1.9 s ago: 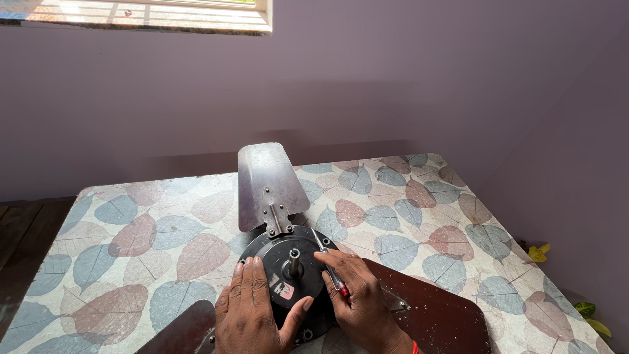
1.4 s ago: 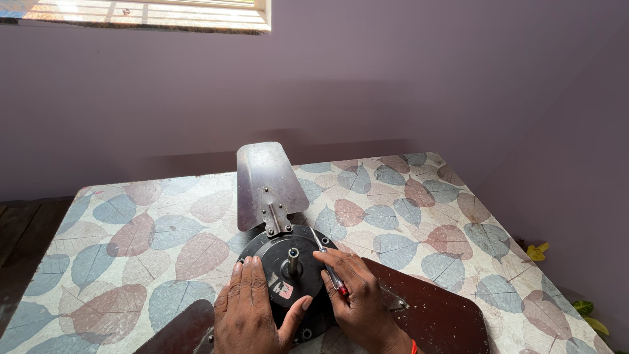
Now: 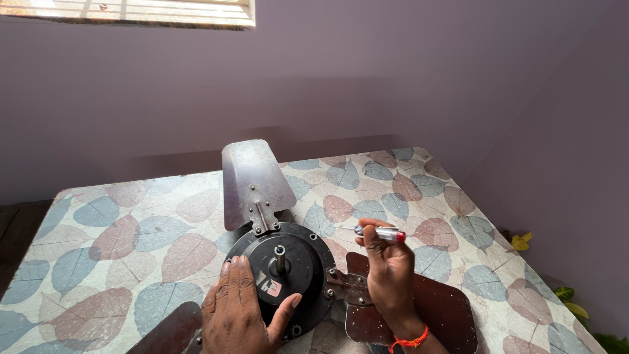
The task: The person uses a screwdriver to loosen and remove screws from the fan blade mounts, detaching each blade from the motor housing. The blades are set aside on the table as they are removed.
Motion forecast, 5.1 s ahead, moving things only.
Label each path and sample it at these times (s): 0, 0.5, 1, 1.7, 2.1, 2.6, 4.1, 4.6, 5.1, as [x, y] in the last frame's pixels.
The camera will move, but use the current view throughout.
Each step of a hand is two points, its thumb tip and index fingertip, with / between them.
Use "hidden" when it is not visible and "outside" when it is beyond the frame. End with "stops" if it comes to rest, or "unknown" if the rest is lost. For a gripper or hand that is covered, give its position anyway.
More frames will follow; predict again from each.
clear screwdriver with red cap: [378, 233] [359, 242] [353, 244] stops
right hand: [368, 233]/[359, 225] [354, 246]/[377, 213] [348, 251]/[367, 218] [342, 257]/[363, 217] [355, 250]/[365, 215] [350, 254]/[360, 217] [347, 256]/[363, 221] [341, 256]/[358, 220] [345, 249]/[361, 215]

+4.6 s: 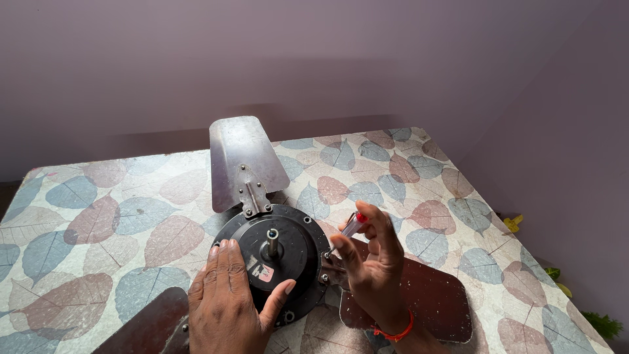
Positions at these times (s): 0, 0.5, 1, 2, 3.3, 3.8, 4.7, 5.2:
clear screwdriver with red cap: [348, 231] [349, 228] [348, 230] [349, 226] [350, 227] [351, 226] [350, 219] [343, 250]
left hand: [290, 285]/[232, 242] [290, 284]/[232, 242] [291, 283]/[233, 240] [291, 283]/[233, 241] [291, 282]/[233, 240] [292, 282]/[234, 241] [292, 281]/[232, 241] [303, 294]/[231, 242]
right hand: [336, 241]/[355, 204] [341, 234]/[359, 199] [341, 237]/[357, 201] [348, 235]/[362, 199] [341, 236]/[364, 198] [345, 233]/[368, 193] [351, 229]/[369, 183] [319, 258]/[333, 253]

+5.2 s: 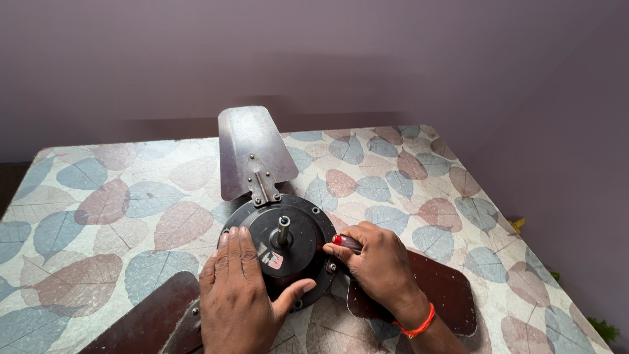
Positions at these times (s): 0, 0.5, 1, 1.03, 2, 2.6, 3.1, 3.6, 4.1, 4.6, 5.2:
clear screwdriver with red cap: [350, 244] [346, 268] [311, 346] [311, 345] [351, 226] [353, 225] [344, 223] [347, 227] [347, 225] [343, 222] [338, 232]
small metal screw: [329, 248] [318, 270] [314, 290] [314, 291] [305, 338] stops
right hand: [327, 250]/[340, 246] [331, 273]/[318, 271] [313, 345]/[298, 337] [313, 346]/[297, 337] [355, 228]/[360, 195] [345, 229]/[361, 193] [333, 222]/[342, 187] [350, 235]/[349, 204] [337, 228]/[349, 186] [331, 229]/[342, 188] [336, 239]/[337, 202]

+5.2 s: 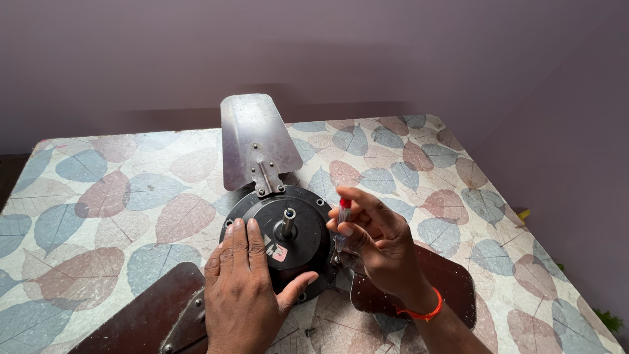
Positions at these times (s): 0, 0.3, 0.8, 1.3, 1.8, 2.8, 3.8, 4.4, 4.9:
clear screwdriver with red cap: [342, 225] [348, 224] [355, 218] [357, 223] [358, 222] stops
right hand: [340, 233]/[341, 195] [343, 227]/[348, 194] [358, 221]/[359, 186] [354, 228]/[360, 195] [349, 221]/[362, 187] [355, 226]/[361, 190] [359, 220]/[366, 189] [351, 221]/[362, 185] [361, 221]/[366, 185]

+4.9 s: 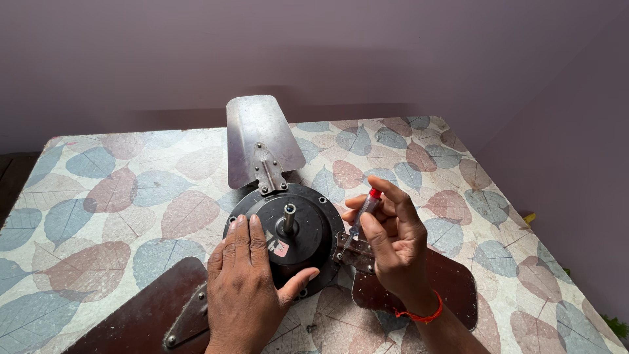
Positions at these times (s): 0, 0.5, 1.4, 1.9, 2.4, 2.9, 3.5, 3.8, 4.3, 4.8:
clear screwdriver with red cap: [361, 217] [380, 212] [370, 249] [379, 220] [374, 234] [341, 305] [315, 335] [321, 330] [362, 236] [364, 237]
dark brown fan blade: [424, 280] [424, 280] [419, 276] [434, 240] stops
small metal screw: [339, 256] [355, 265] [355, 265] [355, 265] [355, 265] [334, 316] [323, 326] [319, 330] [312, 337] [312, 337]
right hand: [366, 220]/[372, 185] [384, 206]/[381, 173] [343, 279]/[341, 228] [372, 230]/[365, 201] [353, 244]/[355, 241] [339, 322]/[335, 318] [319, 350]/[312, 341] [316, 349]/[304, 336] [332, 232]/[335, 207] [328, 242]/[343, 228]

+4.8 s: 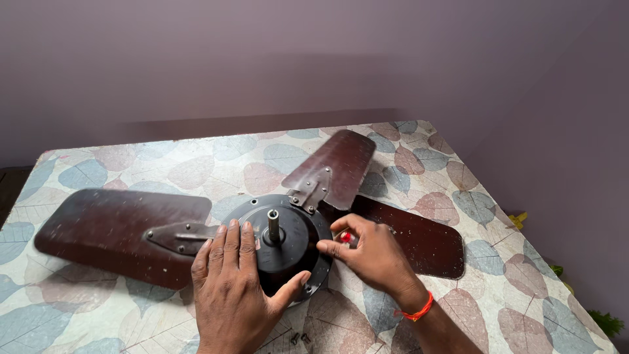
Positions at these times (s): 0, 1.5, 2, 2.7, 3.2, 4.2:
clear screwdriver with red cap: [353, 240] [363, 217] [347, 216] [343, 212] [343, 212] [352, 208]
black fan motor with attached blades: [273, 244] [273, 263] stops
left hand: [304, 277]/[244, 225] [310, 290]/[254, 230] stops
right hand: [317, 246]/[333, 232] [345, 228]/[345, 184] [343, 219]/[366, 186] [346, 214]/[358, 184] [348, 216]/[357, 183] [349, 200]/[366, 166]

